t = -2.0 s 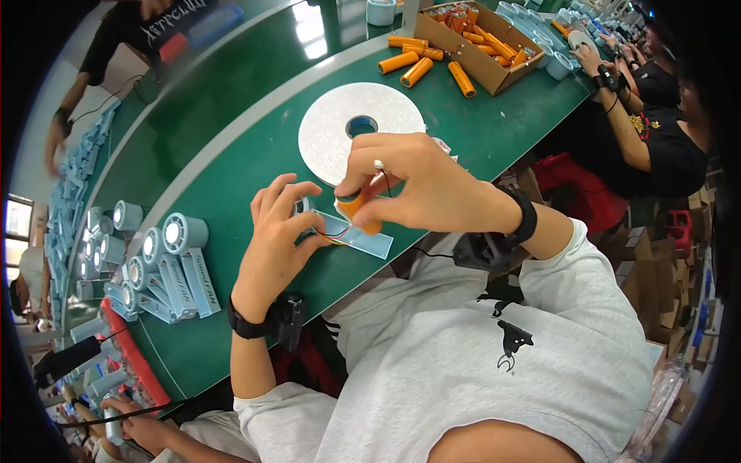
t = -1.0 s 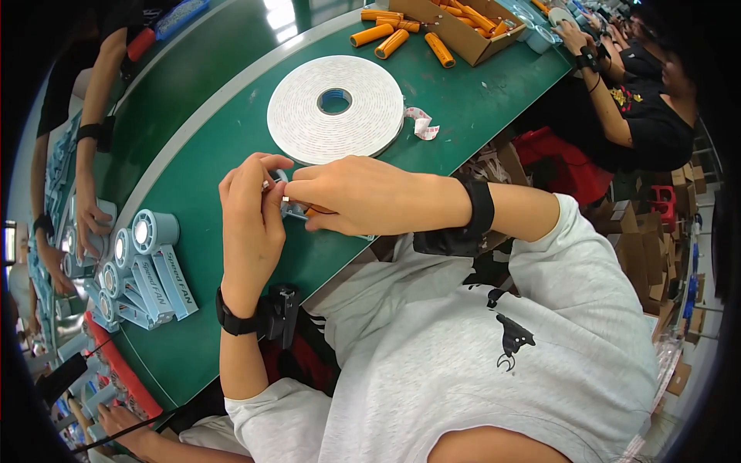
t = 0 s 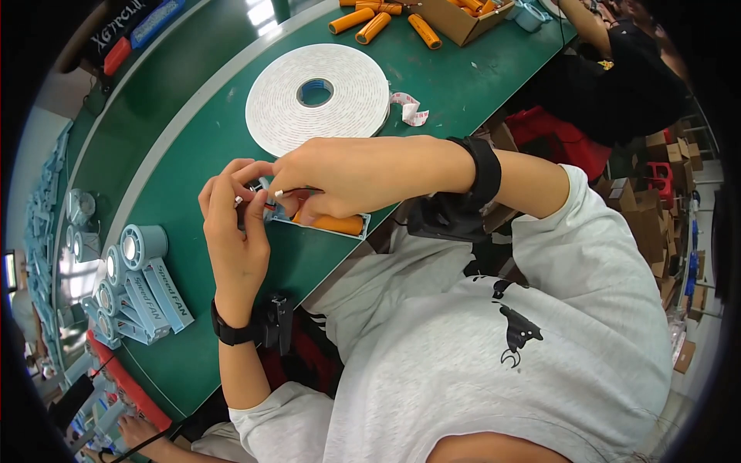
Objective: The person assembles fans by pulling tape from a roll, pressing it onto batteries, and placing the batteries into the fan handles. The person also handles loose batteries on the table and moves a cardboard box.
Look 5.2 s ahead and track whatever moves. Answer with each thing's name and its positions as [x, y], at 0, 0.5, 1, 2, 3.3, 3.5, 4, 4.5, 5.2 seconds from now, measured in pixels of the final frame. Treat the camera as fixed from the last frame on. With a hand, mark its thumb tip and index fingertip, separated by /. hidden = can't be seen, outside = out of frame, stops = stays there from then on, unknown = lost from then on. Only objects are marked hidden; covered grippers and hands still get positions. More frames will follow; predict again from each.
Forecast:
white foam tape roll: [317, 97] [317, 97] [317, 97] [290, 88] [207, 92] [228, 85] [292, 99] stops
light blue fan housing: [296, 215] [305, 191] [187, 51] outside stops
light blue fan housing: [154, 270] [154, 270] [154, 270] [154, 270] [154, 270] [154, 270] [154, 270] [214, 246] [282, 210]
orange battery with wire: [330, 221] [328, 201] [207, 42] outside outside outside outside hidden hidden
orange battery with wire: [425, 31] [425, 31] [426, 27] [424, 97] [322, 18] [342, 32] outside [437, 105] [325, 188]
left hand: [257, 190]/[255, 194] [266, 191]/[253, 181] [148, 100]/[143, 67] [326, 157]/[284, 98] [287, 126]/[201, 93] [298, 132]/[233, 84] [332, 149]/[291, 88] [198, 237]/[178, 212] [274, 230]/[272, 216]
right hand: [309, 217]/[307, 209] [316, 213]/[286, 183] [424, 40]/[434, 39] [389, 106]/[400, 105] [275, 1]/[292, 0] outside/[335, 2] outside [418, 116]/[415, 71] [331, 215]/[337, 192]

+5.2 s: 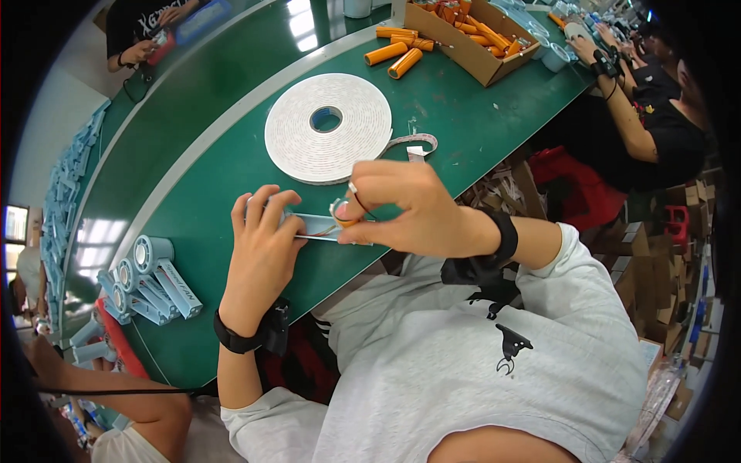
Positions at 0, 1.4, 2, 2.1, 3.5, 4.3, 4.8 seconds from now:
white foam tape roll: [328, 125] [328, 125] [298, 96] [257, 91] [335, 123] stops
light blue fan housing: [308, 226] [205, 85] [287, 32] stops
light blue fan housing: [164, 273] [164, 273] [164, 273] [164, 273] hidden [258, 232] [229, 235]
orange battery with wire: [347, 215] [206, 78] hidden hidden [310, 17] stops
orange battery with wire: [405, 63] [420, 63] [475, 118] [484, 140] [518, 71] [237, 231] [244, 166]
left hand: [297, 242]/[297, 229] [194, 109]/[174, 87] [331, 171]/[291, 101] [305, 159]/[251, 94] [184, 206]/[161, 170] [266, 239]/[258, 229] [237, 224]/[236, 218]
right hand: [350, 237]/[358, 218] [405, 77]/[404, 63] [400, 143]/[414, 143] [404, 170]/[417, 163] [538, 62]/[532, 41] [293, 209]/[275, 193] [293, 224]/[277, 225]

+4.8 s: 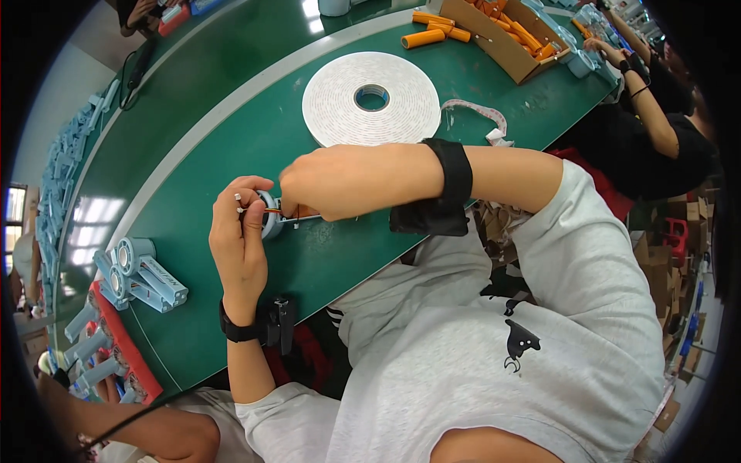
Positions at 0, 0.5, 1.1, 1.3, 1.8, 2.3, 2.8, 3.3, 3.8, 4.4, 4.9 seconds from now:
white foam tape roll: [370, 101] [370, 101] [370, 101] [370, 100] [169, 73] [262, 62] [333, 85] [362, 88] [358, 104] stops
light blue fan housing: [287, 213] [256, 119] outside stops
light blue fan housing: [150, 271] [150, 271] [150, 271] [150, 271] [150, 271] [150, 271] [150, 271] [150, 271] [150, 271] [150, 271] [297, 224]
orange battery with wire: [334, 127] [321, 91] outside outside outside outside outside outside outside outside hidden
orange battery with wire: [423, 38] [423, 38] [472, 57] [490, 66] [501, 170] [399, 38] [441, 5] [451, 44] [527, 88] [411, 170] [353, 179]
left hand: [258, 203]/[258, 197] [188, 169]/[189, 124] [317, 75]/[293, 47] [375, 157]/[353, 104] [248, 98]/[163, 79] [333, 124]/[248, 72] [398, 140]/[324, 86] [384, 171]/[367, 97] [175, 201]/[143, 169] [274, 224]/[244, 199] [284, 243]/[285, 231]
right hand: [320, 206]/[303, 206] [398, 130]/[388, 99] [419, 49]/[411, 35] [468, 73]/[465, 52] [471, 182]/[472, 169] [402, 8]/outside outside [467, 7]/[446, 6] [547, 77]/[529, 58] [406, 171]/[378, 120] [356, 173]/[353, 148]

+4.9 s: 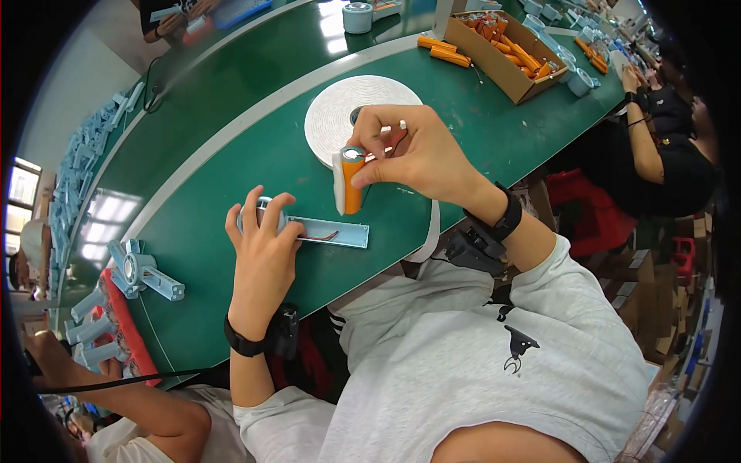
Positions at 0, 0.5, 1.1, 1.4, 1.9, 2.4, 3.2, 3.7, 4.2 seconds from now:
white foam tape roll: [361, 120] [361, 120] [361, 120] [361, 120] [361, 120] [361, 120] [361, 120] [369, 123] [343, 117]
light blue fan housing: [306, 228] [302, 231] [298, 230] [308, 231] [304, 231] [336, 209] [427, 19] stops
orange battery with wire: [351, 182] [318, 247] [320, 242] [384, 197] [377, 205] [372, 210] [434, 12] stops
orange battery with wire: [450, 57] [450, 57] [450, 57] [450, 57] [450, 57] [450, 57] [465, 121] [453, 154] [463, 178]
left hand: [292, 244]/[294, 233] [291, 230]/[293, 206] [282, 218]/[283, 207] [289, 219]/[288, 215] [279, 218]/[277, 221] [264, 244]/[261, 191] [310, 154]/[306, 91] [359, 183]/[365, 127] [352, 186]/[330, 120]
right hand: [357, 180]/[354, 158] [336, 234]/[334, 221] [326, 242]/[316, 232] [365, 212]/[370, 186] [333, 233]/[327, 230] [324, 222]/[312, 214] [469, 128]/[465, 101] [432, 164]/[447, 168] [430, 203]/[435, 208]

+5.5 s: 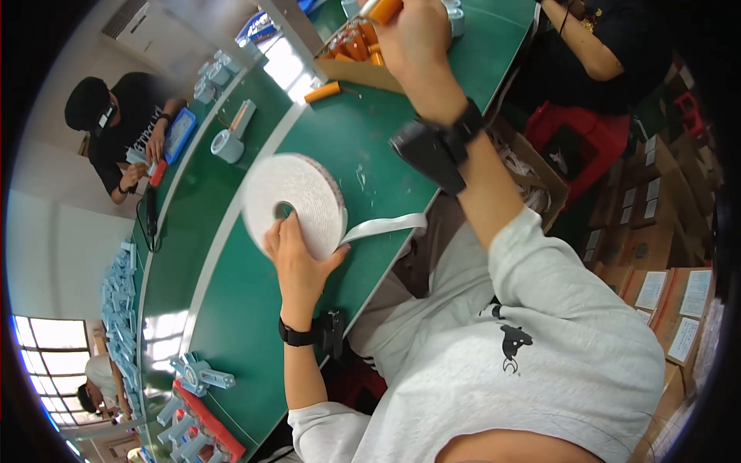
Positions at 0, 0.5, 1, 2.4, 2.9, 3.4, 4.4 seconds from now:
light blue fan housing: [208, 376] [189, 364] [284, 296] [292, 270] [267, 293] [250, 296] [280, 270]
orange battery with wire: [382, 9] [423, 149] [362, 199] [315, 241] [279, 282] [292, 281] [305, 266]
left hand: [342, 253]/[301, 210] [195, 352]/[178, 351] [257, 288]/[232, 285] [300, 281]/[297, 273] [298, 283]/[289, 281] [273, 271]/[274, 278] [272, 296]/[258, 260]
right hand: outside [447, 146]/[427, 126] [357, 221]/[345, 180] [352, 246]/[326, 231] [320, 273]/[299, 265] [324, 271]/[317, 266] [323, 255]/[296, 234]

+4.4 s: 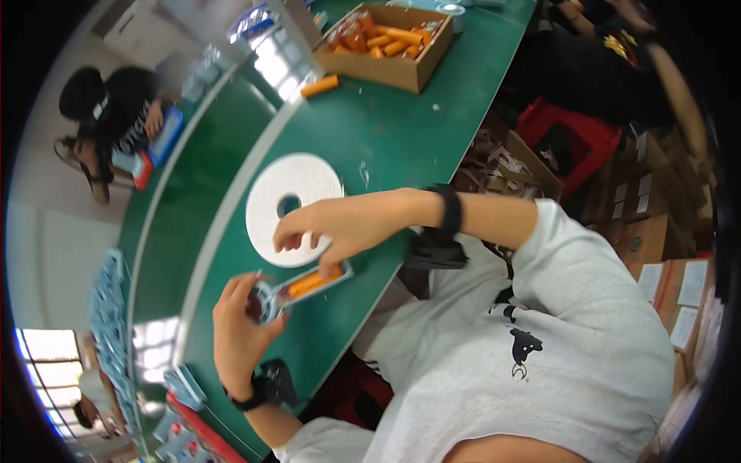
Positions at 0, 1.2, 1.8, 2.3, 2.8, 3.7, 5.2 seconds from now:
white foam tape roll: [294, 207] [244, 215] [197, 241] [230, 222] [228, 218] [280, 232] [272, 224]
light blue fan housing: [292, 291] [215, 148] stops
orange battery with wire: [314, 280] [225, 128] [225, 128] [225, 128] [225, 128] [225, 128] hidden
orange battery with wire: [320, 86] [375, 164] [342, 189] [245, 167] [264, 149] [321, 156] [279, 1]
left hand: [270, 310]/[252, 271] [301, 253]/[244, 217] [271, 248]/[196, 245] [300, 246]/[233, 228] [293, 245]/[234, 224] [323, 260]/[278, 210] [306, 260]/[272, 233]
right hand: [327, 264]/[295, 241] [367, 202]/[359, 177] [321, 204]/[323, 202] [225, 158]/[222, 164] [245, 133]/[239, 138] [333, 112]/[283, 119] outside

